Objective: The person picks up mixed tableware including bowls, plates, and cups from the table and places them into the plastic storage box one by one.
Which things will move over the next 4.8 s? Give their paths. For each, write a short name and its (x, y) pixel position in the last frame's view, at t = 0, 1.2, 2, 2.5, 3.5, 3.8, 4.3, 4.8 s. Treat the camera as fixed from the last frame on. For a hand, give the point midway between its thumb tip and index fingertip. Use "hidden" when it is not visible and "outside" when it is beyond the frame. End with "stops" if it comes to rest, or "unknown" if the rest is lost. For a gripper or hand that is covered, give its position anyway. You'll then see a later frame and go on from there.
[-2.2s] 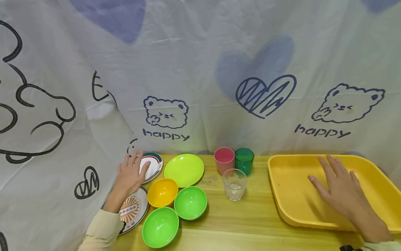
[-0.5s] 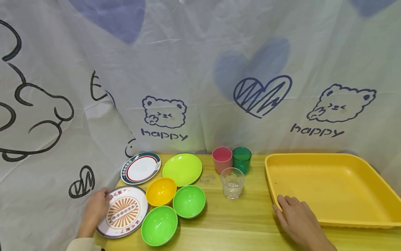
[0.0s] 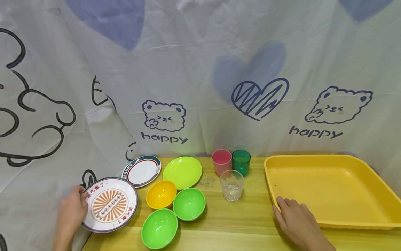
white plate with orange sunburst: (109, 205) (158, 164) (179, 165) (197, 163) (223, 169) (227, 170) (236, 174) (241, 177)
left hand: (91, 188) (135, 157) (156, 156) (173, 155) (198, 159) (201, 160) (210, 163) (214, 166)
right hand: (271, 205) (269, 205) (271, 206) (270, 206) (274, 183) (269, 165) (255, 163) (257, 165)

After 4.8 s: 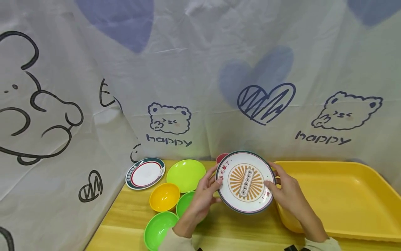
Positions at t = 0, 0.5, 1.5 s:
white plate with orange sunburst: (246, 182) (265, 181) (325, 190)
left hand: (219, 169) (212, 171) (143, 163)
right hand: (262, 170) (282, 166) (341, 170)

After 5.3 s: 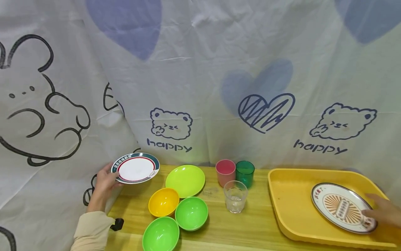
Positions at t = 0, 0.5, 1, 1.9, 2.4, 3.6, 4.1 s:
white plate with teal and red rim: (135, 169) (140, 160) (142, 162) (156, 161) (166, 162) (190, 169) (202, 175)
left hand: (118, 166) (121, 159) (124, 160) (135, 159) (146, 159) (169, 162) (179, 166)

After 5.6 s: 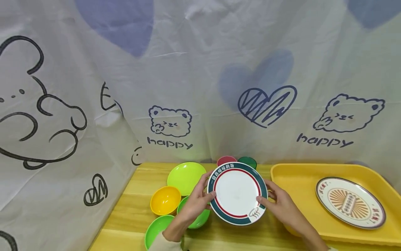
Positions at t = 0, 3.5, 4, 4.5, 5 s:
white plate with teal and red rim: (237, 193) hidden (349, 203) stops
left hand: (213, 178) (158, 156) (151, 155) (152, 154) (155, 153)

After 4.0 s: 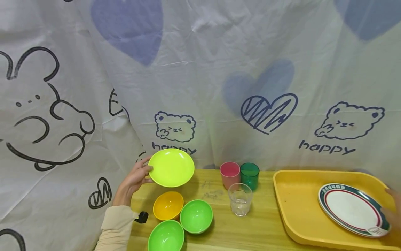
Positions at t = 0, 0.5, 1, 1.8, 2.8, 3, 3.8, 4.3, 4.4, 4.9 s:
lime green plate: (171, 167) (172, 164) (177, 161) (182, 162) (196, 168) (199, 169) (211, 175) (220, 181) (222, 182) (233, 189)
left hand: (155, 159) (155, 159) (159, 157) (163, 160) (176, 162) (178, 163) (190, 166) (198, 169) (200, 170) (211, 175)

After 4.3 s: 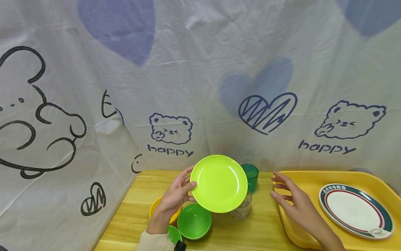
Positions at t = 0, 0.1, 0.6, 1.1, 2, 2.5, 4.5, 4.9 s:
lime green plate: (219, 183) (221, 185) (231, 193) (243, 198) (321, 197) (361, 201) hidden (355, 209)
yellow bowl: (158, 208) (158, 208) (158, 208) (158, 208) (158, 208) (158, 208) (167, 181) (177, 176)
left hand: (196, 172) (198, 173) (208, 177) (218, 182) (188, 186) (166, 191) (163, 169) (170, 167)
right hand: (266, 178) (265, 179) (257, 183) (259, 184) (339, 180) (386, 189) unknown

